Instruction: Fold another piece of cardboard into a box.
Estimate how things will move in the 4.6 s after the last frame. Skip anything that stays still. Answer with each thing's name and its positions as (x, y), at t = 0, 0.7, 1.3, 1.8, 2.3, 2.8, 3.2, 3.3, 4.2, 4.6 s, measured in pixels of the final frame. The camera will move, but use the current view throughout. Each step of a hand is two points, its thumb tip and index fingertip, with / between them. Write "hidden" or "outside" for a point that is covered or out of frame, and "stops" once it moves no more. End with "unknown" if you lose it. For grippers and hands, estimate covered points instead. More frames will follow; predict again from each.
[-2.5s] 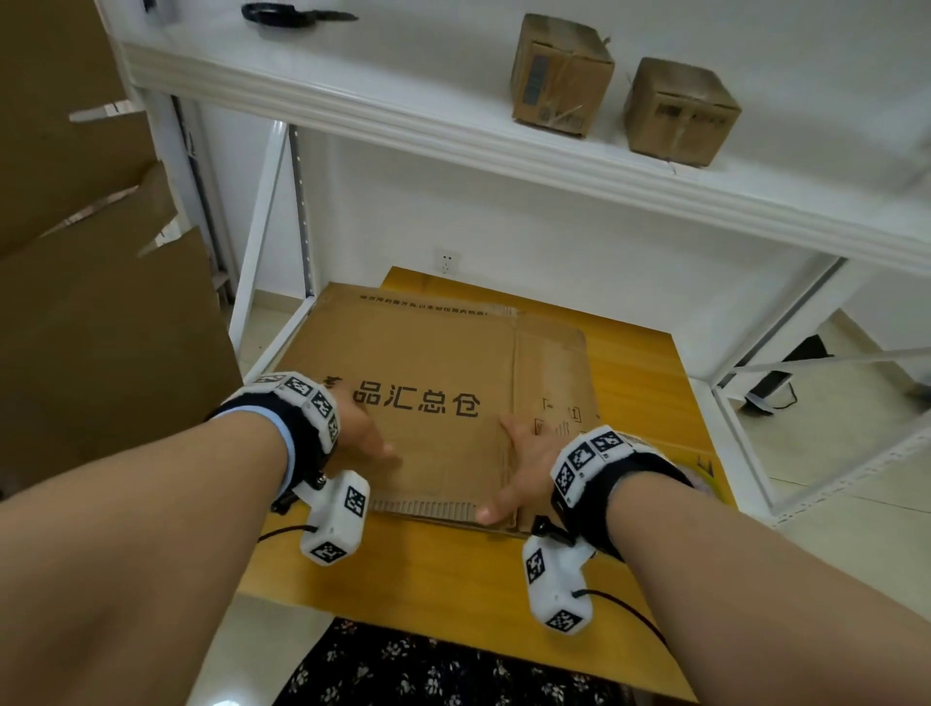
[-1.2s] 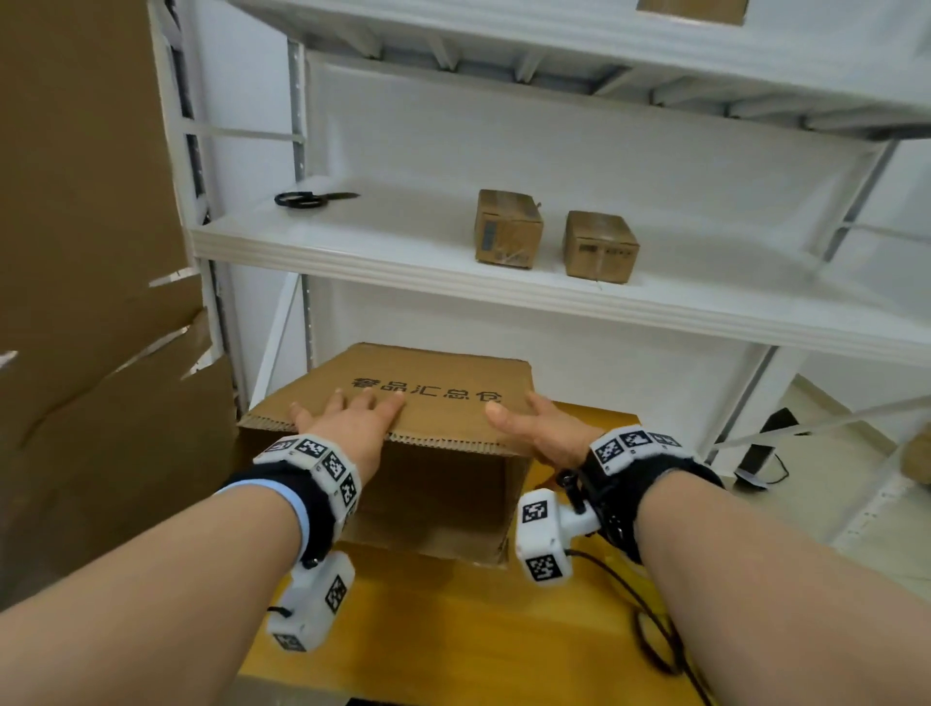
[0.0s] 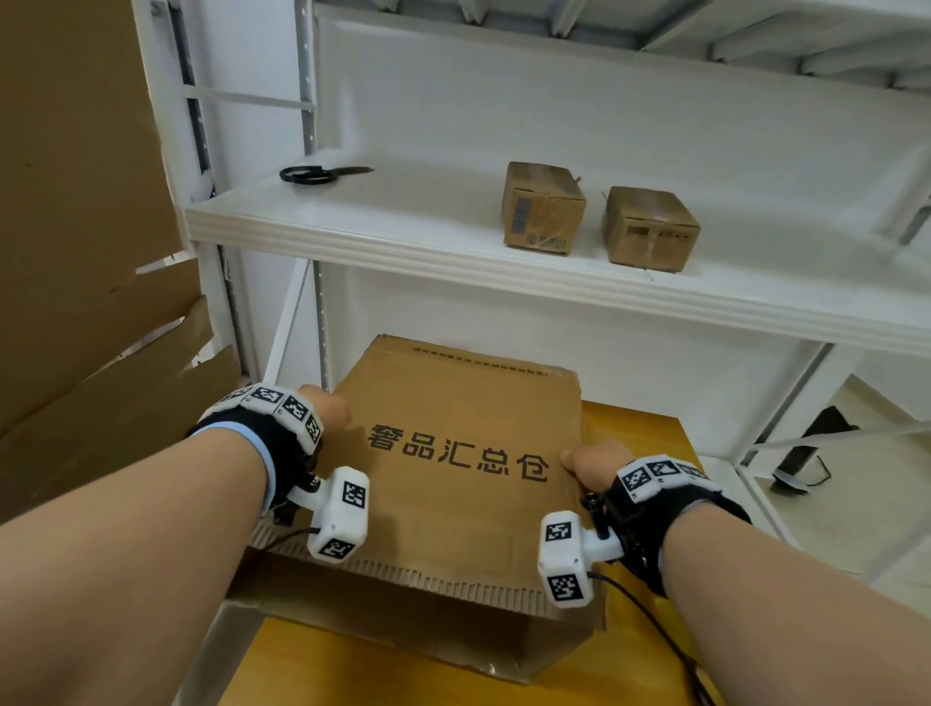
large brown cardboard box with Chinese print: (444, 488) (475, 419) (501, 438) (492, 469) (487, 473) (489, 465) (500, 472) (501, 477) (493, 478) (492, 483)
left hand: (363, 417)/(318, 416) (276, 307)/(293, 348) (275, 309)/(288, 334) (210, 166)/(300, 238) (328, 223)/(344, 225) (382, 245)/(378, 244) (504, 220)/(450, 265) (526, 264)/(448, 324) (548, 357)/(513, 319) (576, 423)/(524, 329)
right hand: (564, 455)/(574, 476) (634, 444)/(654, 414) (723, 408)/(701, 395) (837, 229)/(791, 270) (738, 273)/(721, 300) (738, 277)/(719, 302) (748, 267)/(731, 305) (758, 254)/(732, 299) (675, 336)/(654, 333) (644, 334)/(647, 214)

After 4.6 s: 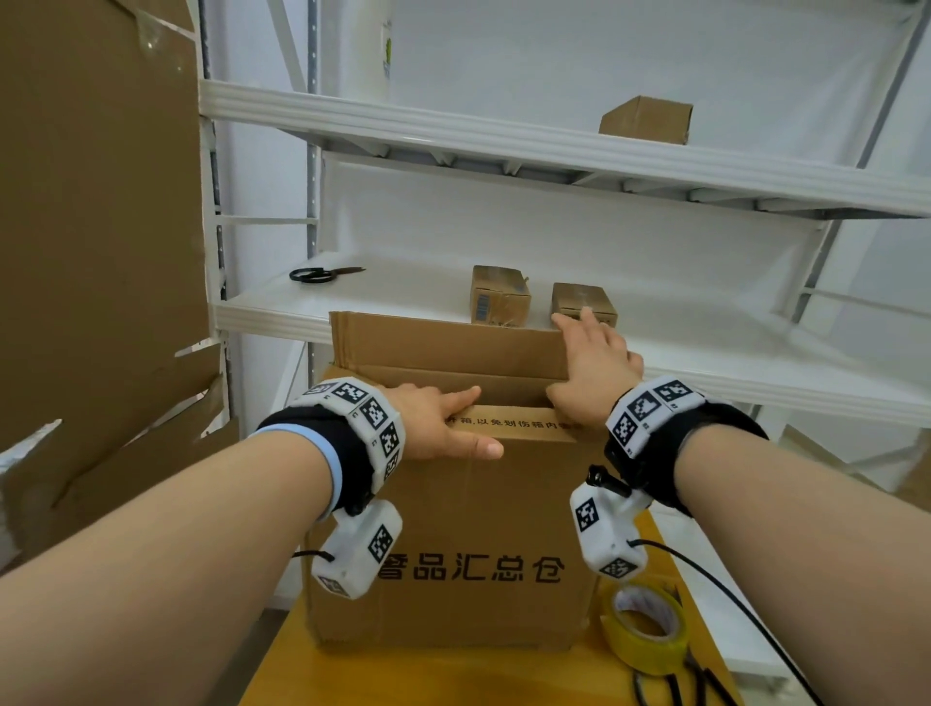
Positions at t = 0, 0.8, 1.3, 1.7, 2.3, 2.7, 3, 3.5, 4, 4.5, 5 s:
large brown cardboard box with Chinese print: (458, 502) (452, 509) (457, 506) (454, 497) (450, 493) (443, 492) (440, 490) (448, 441) (507, 440) (490, 421) (458, 438)
left hand: (507, 448)/(479, 391) (494, 462)/(467, 382) (488, 440)/(466, 382) (486, 426)/(463, 381) (478, 420)/(458, 371) (467, 430)/(452, 376) (465, 429)/(442, 374) (438, 345)/(398, 320) (407, 407)/(404, 404) (298, 417)/(382, 440) (346, 501)/(341, 528)
right hand: (561, 392)/(557, 314) (511, 395)/(511, 395) (617, 373)/(604, 411) (620, 424)/(598, 467) (592, 504)/(585, 550) (584, 512)/(584, 567) (585, 527)/(573, 573) (624, 442)/(600, 480) (636, 249)/(635, 293) (511, 234)/(548, 270) (401, 317)/(432, 321)

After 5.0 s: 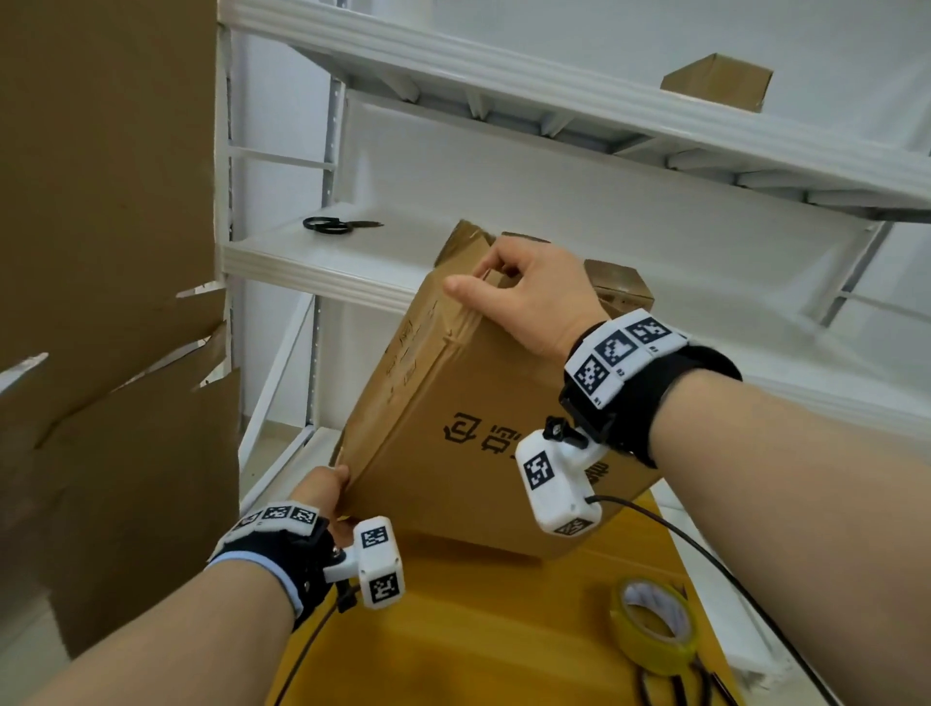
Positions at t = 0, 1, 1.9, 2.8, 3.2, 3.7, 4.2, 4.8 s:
large brown cardboard box with Chinese print: (487, 415) (505, 459) (515, 459) (524, 466) (522, 466) (518, 471) (519, 476) (511, 480)
left hand: (356, 469)/(347, 496) (353, 435)/(364, 479) (464, 343)/(452, 345) (457, 345)/(440, 394) (471, 321)/(440, 385) (444, 377)/(418, 348) (491, 407)/(513, 404) (505, 415)/(541, 418)
right hand: (447, 273)/(478, 282) (381, 360)/(389, 365) (616, 306)/(609, 353) (650, 338)/(643, 401) (641, 341)/(636, 391) (649, 372)/(654, 416) (626, 421)/(646, 425) (590, 361)/(588, 356)

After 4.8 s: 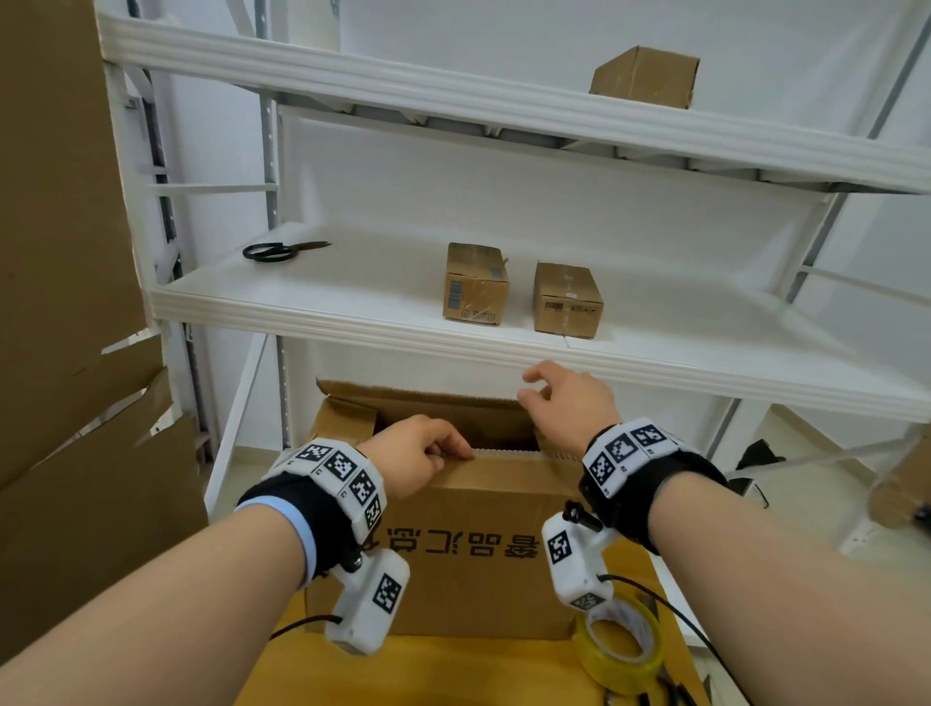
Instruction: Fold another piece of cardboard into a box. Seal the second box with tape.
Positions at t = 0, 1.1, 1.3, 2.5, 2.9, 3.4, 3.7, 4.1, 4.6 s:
large brown cardboard box with Chinese print: (448, 524) (452, 517) (444, 523) (438, 516) (434, 517) (431, 515) (432, 514) (433, 515) (452, 512)
roll of yellowish packing tape: (618, 645) (618, 645) (618, 645) (618, 645) (618, 645) (608, 624) (603, 631) (610, 610) (603, 349)
left hand: (437, 457)/(474, 456) (476, 458)/(472, 428) (476, 460)/(472, 430) (520, 445)/(496, 437) (520, 443)/(497, 436) (517, 442)/(496, 434) (518, 441)/(496, 433) (518, 440)/(497, 430) (513, 439)/(494, 423)
right hand: (524, 389)/(525, 381) (518, 459)/(541, 415) (486, 461)/(513, 392) (551, 436)/(541, 411) (608, 477)/(608, 482) (626, 630)/(643, 632) (615, 651)/(618, 629) (621, 610)/(627, 599) (605, 370)/(603, 358)

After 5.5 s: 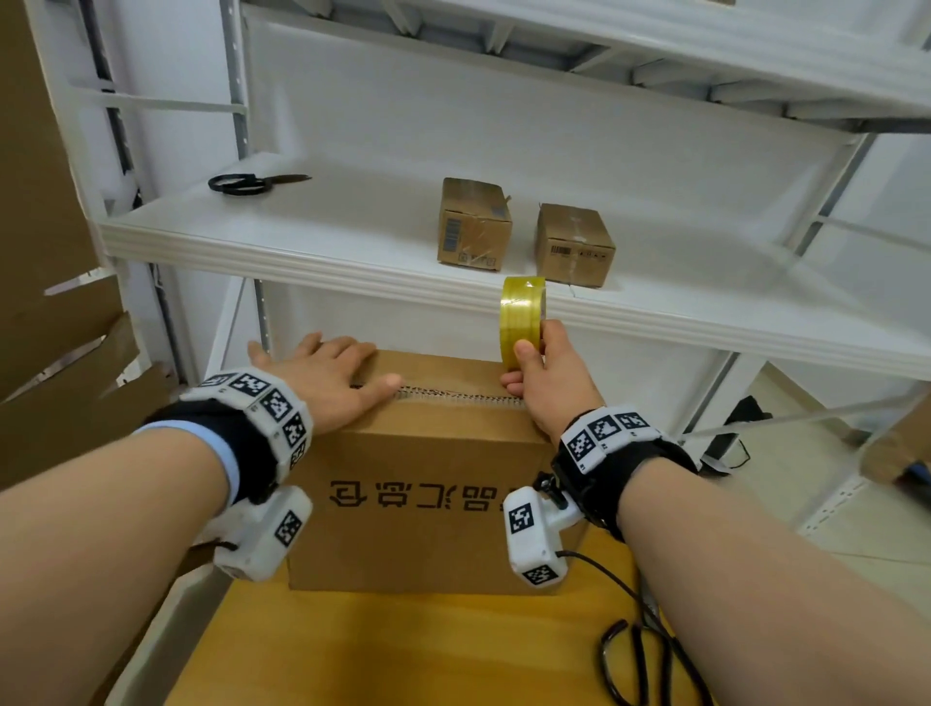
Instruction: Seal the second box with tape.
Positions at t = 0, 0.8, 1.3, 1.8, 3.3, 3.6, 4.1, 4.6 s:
large brown cardboard box with Chinese print: (429, 473) (475, 458) (468, 458) (476, 458) stops
roll of yellowish packing tape: (522, 320) (419, 303) (414, 305) (410, 316) (413, 313) (392, 312) (384, 326) (382, 320)
left hand: (399, 377)/(374, 343) (411, 362)/(401, 339) (373, 300)/(373, 246) (409, 287)/(420, 271) (395, 266)/(400, 266) (334, 279)/(337, 275) (323, 338)/(336, 334) (328, 336)/(336, 332)
right hand: (526, 337)/(525, 321) (425, 321)/(421, 310) (403, 333)/(413, 319) (384, 366)/(410, 326) (396, 359)/(434, 307) (380, 362)/(435, 289) (383, 326)/(405, 332) (409, 308)/(409, 322)

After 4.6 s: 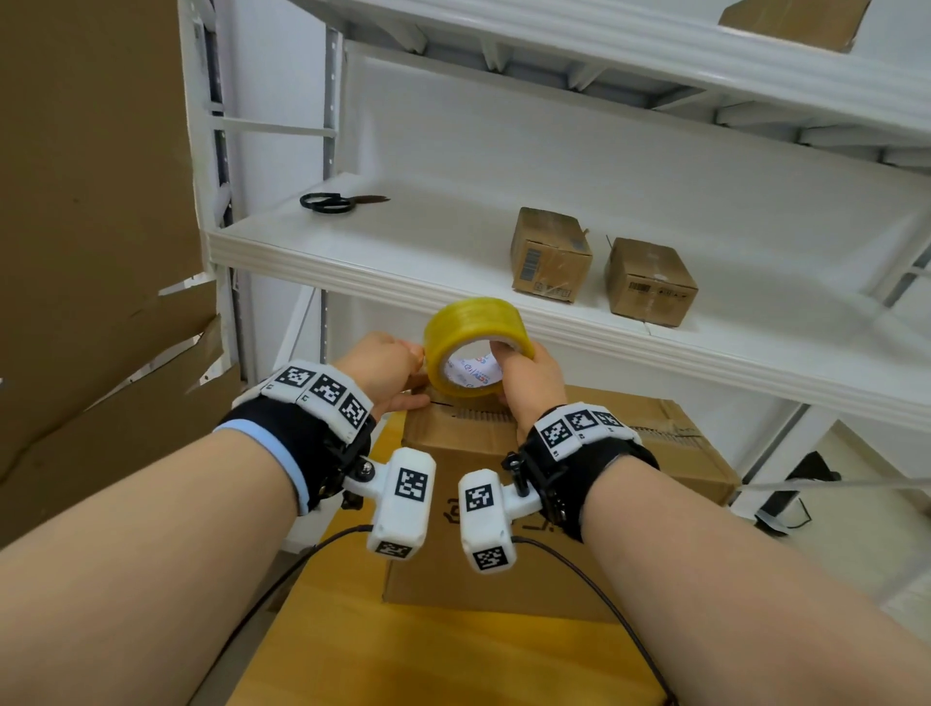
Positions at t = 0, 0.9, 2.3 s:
roll of yellowish packing tape: (477, 348) (456, 350) (478, 342)
left hand: (418, 358)/(427, 355) (403, 361)/(405, 360) (386, 357)/(395, 360)
right hand: (497, 337)/(496, 350) (470, 334)/(466, 357) (482, 314)/(484, 336)

